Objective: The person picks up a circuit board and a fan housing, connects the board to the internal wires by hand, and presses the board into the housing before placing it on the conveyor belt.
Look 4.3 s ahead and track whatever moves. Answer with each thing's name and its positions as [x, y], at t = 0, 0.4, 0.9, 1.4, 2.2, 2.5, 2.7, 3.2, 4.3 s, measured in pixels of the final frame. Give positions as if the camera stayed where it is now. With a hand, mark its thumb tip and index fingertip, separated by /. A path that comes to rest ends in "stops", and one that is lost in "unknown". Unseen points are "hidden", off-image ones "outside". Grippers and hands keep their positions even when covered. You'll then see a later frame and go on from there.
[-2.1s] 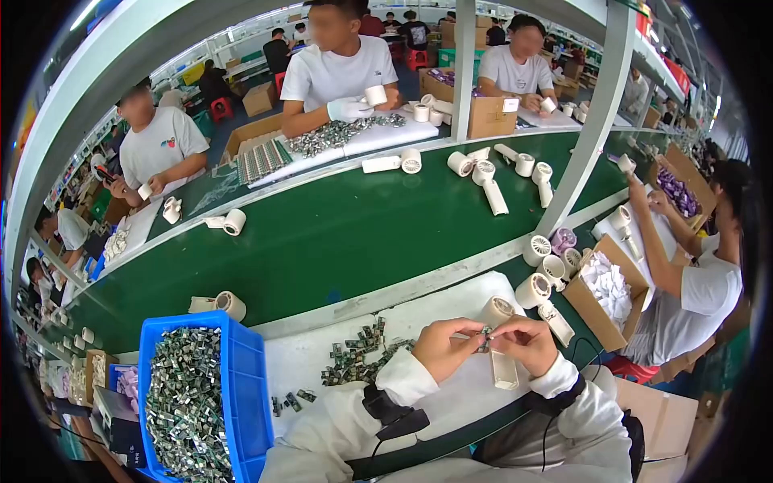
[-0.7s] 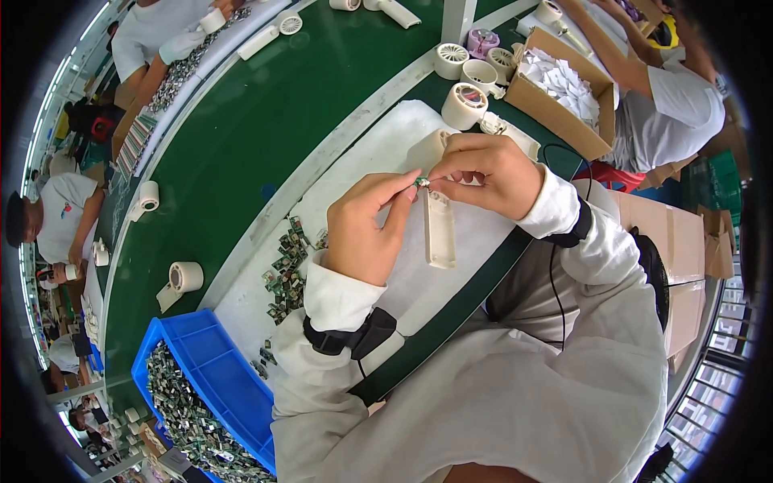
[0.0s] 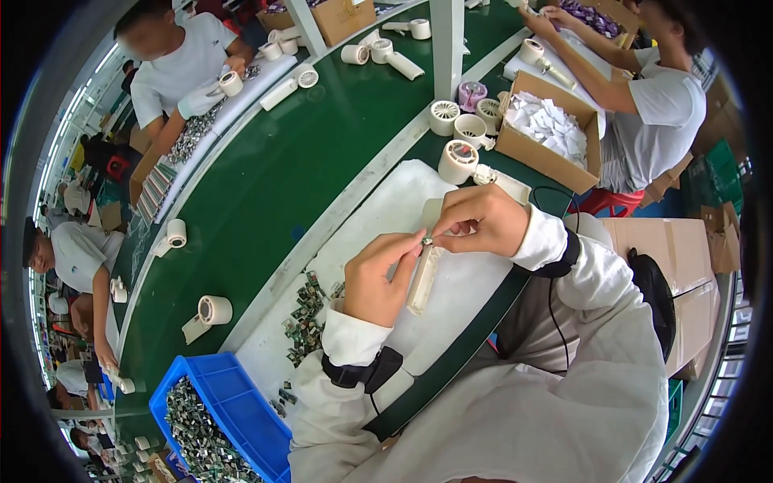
white fan housing: [428, 260] [443, 239] [384, 177] [222, 181] stops
small green circuit board: [426, 242] [427, 231] hidden hidden [232, 172] stops
white fan housing: hidden hidden hidden hidden hidden hidden [351, 117] [395, 203] [368, 314]
white fan housing: hidden hidden hidden hidden hidden hidden [430, 137] [452, 191] [409, 219]
left hand: [413, 252]/[422, 233] [419, 256]/[420, 226] [379, 276]/[367, 262] [383, 297]/[383, 291] [372, 298]/[370, 293] [361, 306]/[353, 296] [349, 290]/[341, 279] [325, 276]/[321, 262] [336, 281]/[319, 273]
right hand: [445, 246]/[438, 238] [435, 244]/[433, 238] [418, 153]/[414, 158] [322, 77]/[332, 61] [376, 46]/[379, 25] [278, 34]/[318, 17] [322, 133]/[369, 119] [342, 176]/[396, 194] [342, 231]/[327, 205]

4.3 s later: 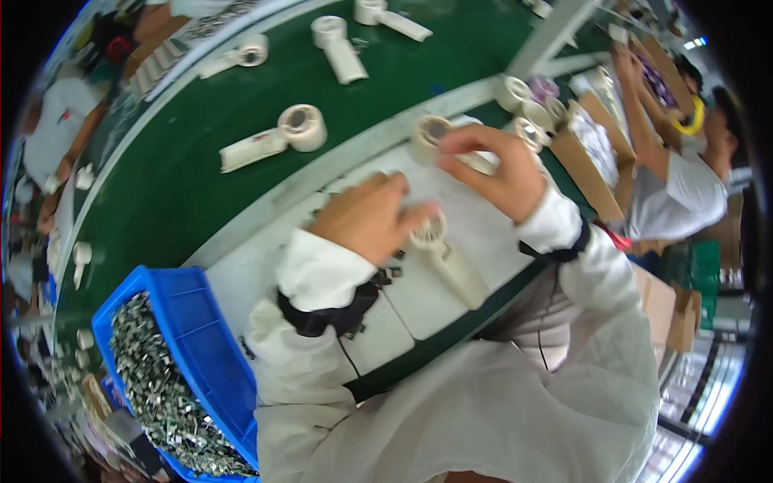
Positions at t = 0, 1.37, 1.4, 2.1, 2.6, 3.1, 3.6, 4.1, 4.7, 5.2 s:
white fan housing: [443, 251] [442, 226] [442, 226] [443, 224] [454, 229] [452, 235] [452, 245] [454, 238] stops
small green circuit board: hidden hidden hidden hidden hidden hidden hidden [394, 229] [423, 215] [420, 219]
left hand: [428, 210]/[400, 195] [439, 227]/[391, 239] [439, 227]/[391, 239] [431, 259]/[413, 261] [428, 268]/[422, 271] [426, 263]/[421, 268] [417, 263]/[404, 262] [408, 240]/[411, 219] [420, 224]/[421, 208] [420, 229]/[429, 211]
right hand: [451, 167]/[446, 138] [464, 228]/[480, 219] [461, 232]/[474, 222] [453, 250]/[454, 240] [448, 265]/[427, 233] [446, 262]/[439, 247] [445, 258]/[441, 251] [447, 251]/[443, 244] [452, 245]/[449, 236] [447, 251]/[447, 240]

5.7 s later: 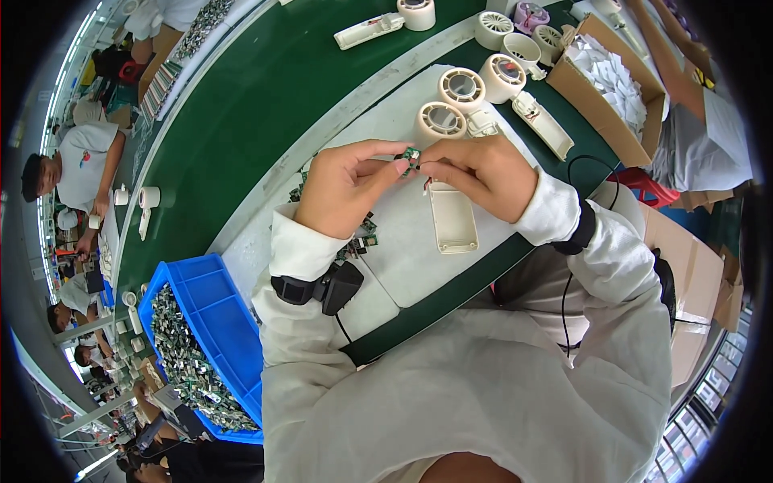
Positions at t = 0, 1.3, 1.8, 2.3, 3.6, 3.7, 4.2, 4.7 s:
white fan housing: [449, 178] [436, 158] [449, 171] [451, 169] [466, 160] [468, 144] [475, 127] [483, 127]
small green circuit board: [409, 158] [401, 146] [412, 156] [420, 145] [441, 138] [442, 145] [451, 132] hidden
left hand: [403, 168]/[410, 150] [397, 153]/[406, 135] [406, 160]/[415, 142] [414, 154]/[416, 134] [431, 155]/[434, 138] [430, 159]/[436, 145] [436, 145]/[438, 138] [463, 164]/[460, 138]
right hand: [434, 173]/[425, 163] [437, 158]/[432, 144] [436, 181]/[427, 171] [444, 141]/[443, 132] [468, 139]/[463, 132] [466, 144]/[464, 141] [475, 126]/[475, 124] [488, 128]/[487, 132]

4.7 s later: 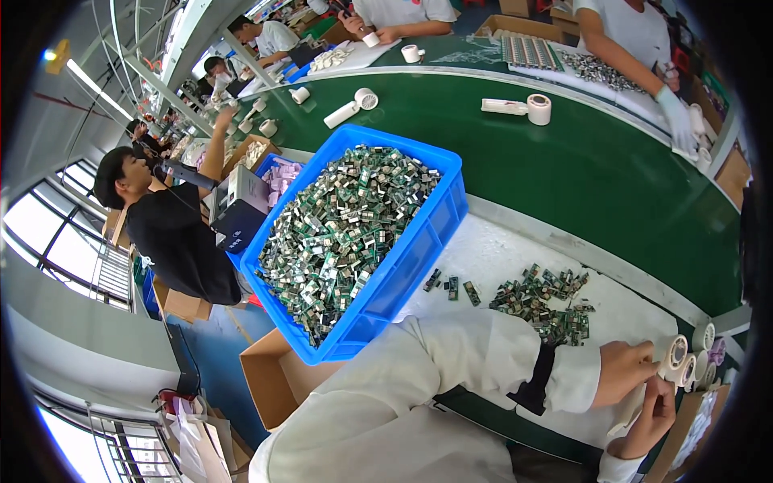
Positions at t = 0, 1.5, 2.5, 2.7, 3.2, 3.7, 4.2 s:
white fan housing: [652, 380] [660, 364] [663, 217] stops
white fan housing: hidden hidden [653, 377] [645, 377] [621, 379] [639, 371] [637, 369]
small green circuit board: hidden hidden hidden hidden [595, 346] [574, 405] [575, 400]
left hand: [630, 386]/[645, 373] [561, 297]/[566, 294] [585, 334]/[593, 330] [593, 351]/[601, 349] [591, 344]/[599, 341] [568, 401]/[574, 403] [571, 396]/[575, 397]
right hand: [651, 383]/[648, 384] [673, 379]/[677, 360] [656, 362]/[672, 339] [653, 362]/[674, 338] [598, 401]/[612, 378] [602, 388]/[606, 370] [603, 378]/[608, 365]

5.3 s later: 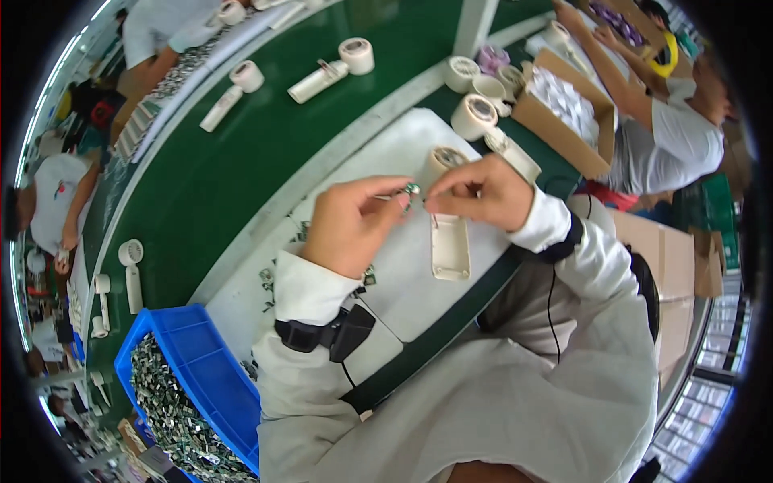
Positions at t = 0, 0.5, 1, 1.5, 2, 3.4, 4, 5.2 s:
white fan housing: [448, 211] [448, 215] [448, 211] [451, 213] [455, 223] [426, 221] [422, 225] [430, 222]
small green circuit board: [411, 192] [419, 204] [416, 196] [424, 205] [437, 220] hidden hidden [413, 199]
left hand: [403, 203]/[409, 185] [413, 211]/[419, 194] [411, 203]/[416, 185] [417, 211]/[422, 195] [424, 230]/[432, 217] [421, 215]/[419, 202] [420, 217]/[419, 201] [405, 209]/[407, 200]
right hand: [441, 208]/[433, 204] [440, 216]/[430, 210] [436, 219]/[435, 208] [436, 220]/[441, 210] [445, 236]/[450, 226] [453, 230]/[432, 228] [447, 237]/[430, 234] [434, 208]/[427, 200]

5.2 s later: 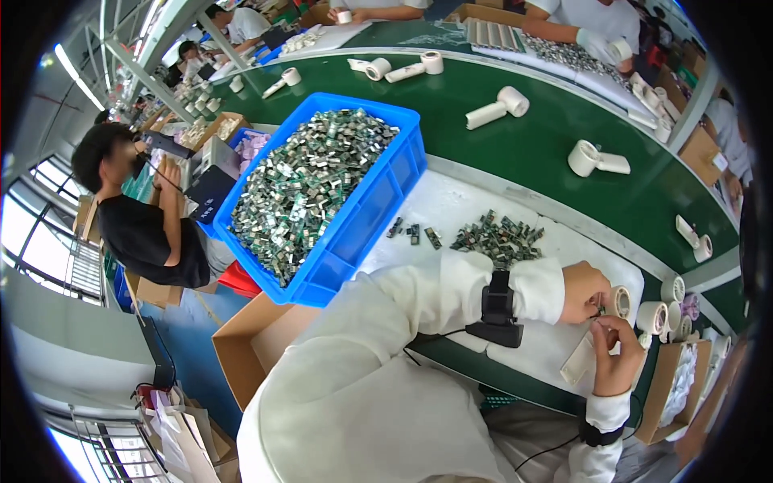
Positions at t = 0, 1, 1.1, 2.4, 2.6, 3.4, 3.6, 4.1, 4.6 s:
white fan housing: [600, 332] [605, 335] [605, 334] [613, 334] [619, 325] [600, 148] stops
small green circuit board: [599, 313] [603, 323] [605, 321] [624, 313] [637, 295] hidden hidden hidden hidden
white fan housing: [499, 107] [499, 107] [499, 107] [499, 107] [499, 107] [499, 107] [499, 107] [559, 153] [595, 285]
left hand: [590, 311]/[595, 309] [594, 318]/[600, 315] [593, 318]/[599, 315] [547, 280]/[554, 259] [528, 283]/[536, 268] [528, 279]/[530, 271] [529, 290]/[533, 282] [544, 292]/[551, 278] [559, 255]/[578, 241]
right hand: [598, 332]/[603, 323] [608, 332]/[622, 333] [609, 332]/[623, 333] [629, 323]/[637, 323] [643, 303]/[649, 297] [585, 217]/[589, 216] [553, 145]/[570, 159] [576, 178]/[581, 183] [570, 319]/[597, 296]

